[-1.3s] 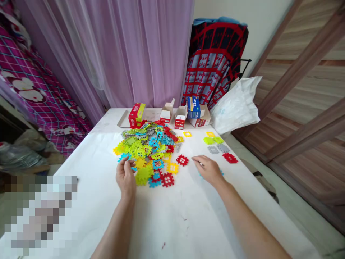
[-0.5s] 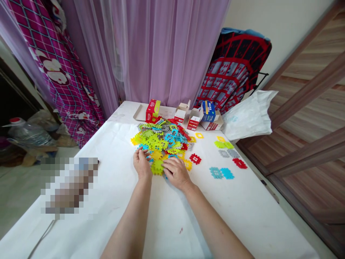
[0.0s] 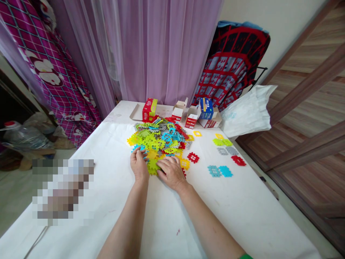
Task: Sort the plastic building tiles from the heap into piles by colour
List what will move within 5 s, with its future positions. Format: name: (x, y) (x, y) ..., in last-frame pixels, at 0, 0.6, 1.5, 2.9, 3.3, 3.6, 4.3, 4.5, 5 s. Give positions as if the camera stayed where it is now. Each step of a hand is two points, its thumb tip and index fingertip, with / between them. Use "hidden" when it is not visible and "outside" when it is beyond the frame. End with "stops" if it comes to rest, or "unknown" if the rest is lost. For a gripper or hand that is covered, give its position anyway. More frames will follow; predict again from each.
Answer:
lime green tile: hidden (173, 153) (200, 156) (218, 140) stops
yellow window tile: (184, 164) (184, 164) (184, 164) (184, 164) (184, 164) (184, 164) (192, 156) (194, 154) (179, 160)
left hand: (140, 150)/(140, 148) (142, 150)/(142, 148) (143, 150)/(142, 148) (145, 150)/(143, 147) (144, 150)/(143, 148) (145, 150)/(143, 147) (151, 150)/(149, 146) (166, 154)/(165, 152) (179, 160)/(174, 157)
right hand: (158, 170)/(155, 165) (178, 155)/(174, 155) (202, 160)/(204, 157) (216, 143)/(222, 140) (209, 143)/(208, 141) (189, 169)/(186, 163) (198, 158)/(194, 161) (200, 156)/(194, 161) (185, 163)/(181, 167)

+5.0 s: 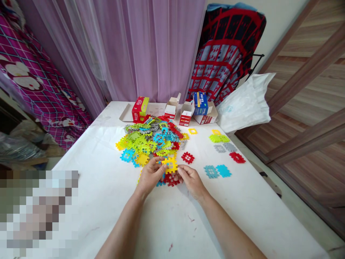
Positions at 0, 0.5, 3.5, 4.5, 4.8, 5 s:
yellow window tile: (170, 165) (175, 165) (215, 130) stops
left hand: (169, 165)/(166, 161) (170, 167)/(168, 172) (133, 141)/(131, 138) (128, 141)/(127, 140) stops
right hand: (177, 168)/(173, 171) (180, 166)/(179, 161) (211, 129)/(215, 128) (172, 152)/(167, 146) (169, 152)/(166, 152) (169, 155)/(165, 150)

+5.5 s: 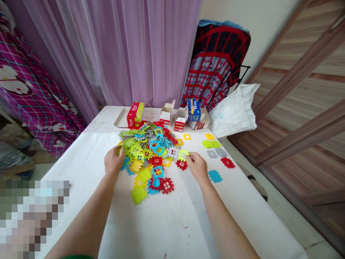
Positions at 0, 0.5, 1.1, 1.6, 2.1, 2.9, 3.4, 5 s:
lime green window tile: (183, 154) (183, 159) (176, 159) (171, 163) (169, 166) (164, 168) (164, 169) hidden
grey window tile: (173, 152) (171, 158) (165, 160) (161, 164) (157, 169) (153, 161) stops
left hand: (122, 149)/(121, 147) (122, 149)/(120, 147) (122, 149)/(121, 147) (146, 161)/(146, 152) (161, 169)/(158, 165) (154, 166)/(155, 162) (163, 170)/(159, 173) (131, 160)/(129, 157)
right hand: (185, 157)/(184, 155) (189, 157)/(189, 157) (177, 158)/(179, 158) (174, 161)/(174, 159) (171, 163)/(170, 161) (168, 164)/(166, 161) (166, 163)/(166, 163) unknown

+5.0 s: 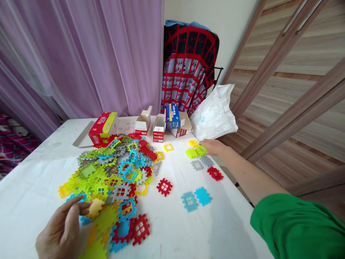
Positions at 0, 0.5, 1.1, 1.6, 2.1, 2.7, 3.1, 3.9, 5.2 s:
red window tile: (164, 187) (164, 187) (164, 187) (164, 187) (163, 187) (172, 181) (185, 177) (215, 173) (215, 175)

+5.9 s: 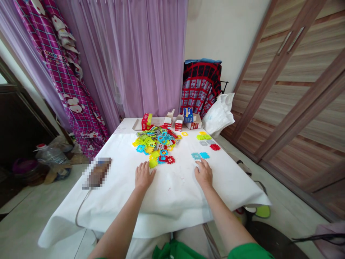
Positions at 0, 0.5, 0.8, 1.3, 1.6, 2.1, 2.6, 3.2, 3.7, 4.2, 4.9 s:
blue frame tile: (164, 153) (164, 153) (164, 153) (164, 153) (164, 153) (164, 153) (163, 152) (167, 157) (163, 156) (165, 156) (177, 154)
left hand: (153, 169)/(149, 162) (153, 171)/(152, 163) (153, 171)/(151, 163) (154, 173)/(152, 165) (157, 169)/(153, 160) (156, 169)/(153, 159) (157, 168)/(154, 159) (162, 159)/(162, 158) (160, 156)/(160, 162) (163, 157)/(162, 160) (163, 158)/(163, 161)
right hand: (197, 167)/(195, 162) (197, 170)/(194, 165) (196, 171)/(193, 166) (192, 172)/(187, 169) (174, 157)/(171, 154) (167, 157)/(165, 152) (166, 155)/(164, 153) (171, 152)/(168, 156) (168, 154)/(165, 152) (169, 156)/(164, 152) (181, 159)/(176, 151)

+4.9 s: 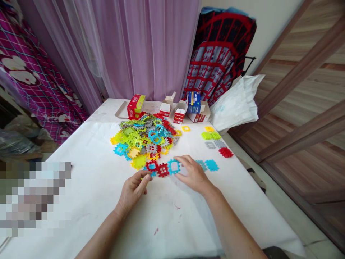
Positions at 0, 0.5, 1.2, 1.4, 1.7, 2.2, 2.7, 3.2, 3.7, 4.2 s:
blue frame tile: (174, 166) (201, 164) (201, 165) (200, 165) (211, 165) (211, 164) (200, 167) stops
red arch tile: (151, 166) (151, 166) (151, 166) (151, 166) (151, 166) (151, 166) (151, 166) (166, 156) stops
left hand: (150, 176)/(151, 175) (148, 175)/(150, 176) (148, 174)/(151, 176) (148, 175)/(150, 177) (149, 175)/(151, 176) (134, 168)/(137, 169) (124, 162)/(128, 162) (125, 161)/(130, 163) (126, 162)/(131, 163) (144, 172)/(145, 169)
right hand: (178, 172)/(173, 159) (206, 171)/(199, 159) (204, 172)/(198, 161) (205, 173)/(198, 160) (218, 170)/(207, 158) (214, 169)/(207, 161) (160, 172)/(156, 166) (171, 156)/(168, 155) (151, 178)/(148, 171) (159, 166)/(156, 163)

